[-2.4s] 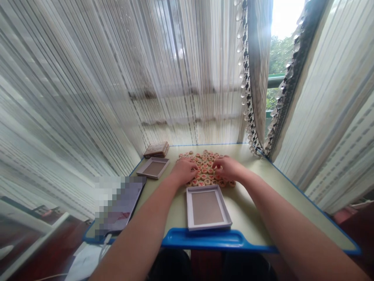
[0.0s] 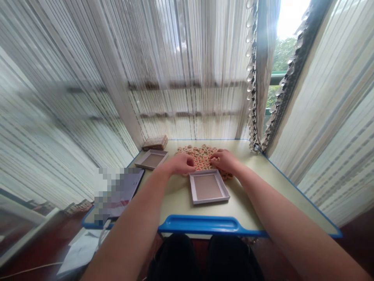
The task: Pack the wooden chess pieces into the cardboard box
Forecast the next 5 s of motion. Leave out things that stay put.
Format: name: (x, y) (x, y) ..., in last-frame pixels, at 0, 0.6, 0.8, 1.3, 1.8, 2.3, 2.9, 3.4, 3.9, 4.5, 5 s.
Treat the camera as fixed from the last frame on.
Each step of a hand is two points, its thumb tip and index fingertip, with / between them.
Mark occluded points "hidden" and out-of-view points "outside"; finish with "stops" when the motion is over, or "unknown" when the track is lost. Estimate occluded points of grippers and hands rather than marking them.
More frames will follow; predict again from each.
left hand: (194, 171)/(193, 172) (195, 167)/(191, 170) (193, 163)/(189, 167) (194, 162)/(193, 163) (188, 157)/(189, 160) (179, 156)/(181, 157) (191, 170)/(192, 172) (193, 174)/(191, 176) (192, 174)/(190, 177) (193, 173)/(191, 176) (193, 162)/(191, 164)
right hand: (210, 162)/(210, 160) (213, 162)/(209, 160) (213, 162)/(208, 159) (219, 153)/(218, 153) (209, 162)/(208, 161) (209, 163)/(208, 162) (199, 186)/(197, 185) (198, 183)/(198, 182) (197, 181)/(197, 177) (197, 181)/(196, 181) (198, 177)/(199, 175)

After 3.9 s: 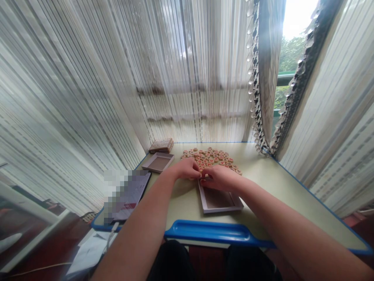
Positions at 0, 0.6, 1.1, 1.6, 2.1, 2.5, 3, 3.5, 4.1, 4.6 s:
round wooden chess piece: hidden hidden hidden hidden hidden hidden hidden (204, 157) (208, 157) (213, 180)
left hand: (198, 177)/(197, 180) (199, 176)/(198, 179) (199, 164)/(197, 167) (201, 164)/(198, 168) (198, 164)/(200, 162) (199, 164)/(198, 162) (199, 161)/(201, 159) (207, 159)/(205, 154) (209, 160)/(208, 157) (200, 169)/(200, 172)
right hand: (204, 184)/(203, 180) (204, 184)/(203, 184) (205, 180)/(206, 178) (210, 177)/(208, 177) (209, 177)/(208, 176) (208, 177)/(208, 177) (209, 173)/(206, 174) (209, 172)/(208, 173) (208, 164)/(207, 160) (217, 185)/(214, 181)

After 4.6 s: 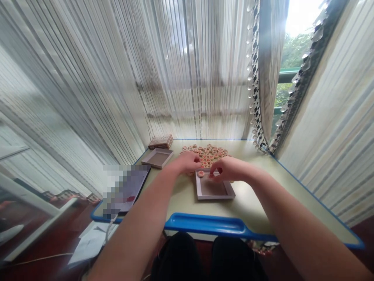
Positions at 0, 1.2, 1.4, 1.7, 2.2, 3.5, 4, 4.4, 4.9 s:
round wooden chess piece: (211, 176) (204, 181) (201, 181) stops
left hand: (198, 165)/(199, 168) (196, 161)/(196, 165) (196, 162)/(196, 165) (196, 162)/(197, 165) (195, 164)/(195, 168) (196, 165)/(196, 168) (195, 164)/(195, 167) (189, 163)/(188, 166) (178, 161)/(180, 160)
right hand: (214, 180)/(212, 177) (206, 183)/(207, 180) (205, 182)/(205, 180) (205, 181)/(205, 178) (207, 178)/(204, 176) (204, 180)/(203, 177) (207, 178)/(204, 175) (214, 162)/(212, 163) (217, 159)/(215, 160)

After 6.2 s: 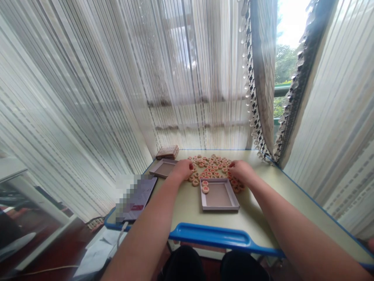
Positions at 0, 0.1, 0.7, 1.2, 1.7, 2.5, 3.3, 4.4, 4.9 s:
left hand: (192, 172)/(192, 170) (192, 173)/(193, 171) (195, 175)/(195, 173) (193, 175)/(195, 175) (196, 169)/(194, 168) (205, 166)/(201, 169) (199, 163)/(201, 162) (200, 173)/(207, 172) (200, 174)/(207, 175)
right hand: (231, 171)/(229, 170) (233, 171)/(230, 169) (232, 171)/(229, 170) (230, 168)/(228, 166) (230, 168)/(231, 165) (225, 165)/(230, 169) (234, 168)/(233, 167) (216, 171)/(218, 178) (216, 175)/(214, 176)

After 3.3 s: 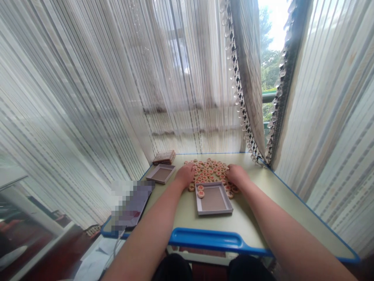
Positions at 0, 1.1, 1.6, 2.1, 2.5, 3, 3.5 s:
left hand: (195, 168)/(197, 166) (195, 178)/(203, 176) (196, 179)/(203, 179) (195, 174)/(199, 169) (190, 162)/(192, 167) stops
right hand: (228, 172)/(227, 170) (211, 175)/(213, 182) (211, 179)/(209, 179) (224, 173)/(221, 170) (227, 168)/(224, 166) (223, 169)/(218, 168) (216, 171)/(212, 169)

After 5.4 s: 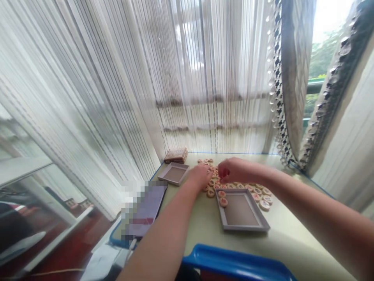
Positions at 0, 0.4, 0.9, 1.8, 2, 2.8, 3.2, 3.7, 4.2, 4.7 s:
shallow white cardboard box: (241, 210) (241, 210) (242, 211) (246, 218) (247, 218) (246, 218) (246, 218) (243, 212) (242, 216) (243, 217)
round wooden chess piece: (222, 179) (232, 202) (230, 200) (228, 195) stops
right hand: (223, 183)/(221, 181) (234, 199)/(230, 203) (233, 204)/(228, 203) (227, 198)/(227, 194) (231, 194)/(231, 195) (239, 199)/(228, 200) (239, 201)/(229, 202) (241, 184)/(237, 187) (240, 202)/(239, 208) (238, 204)/(231, 207)

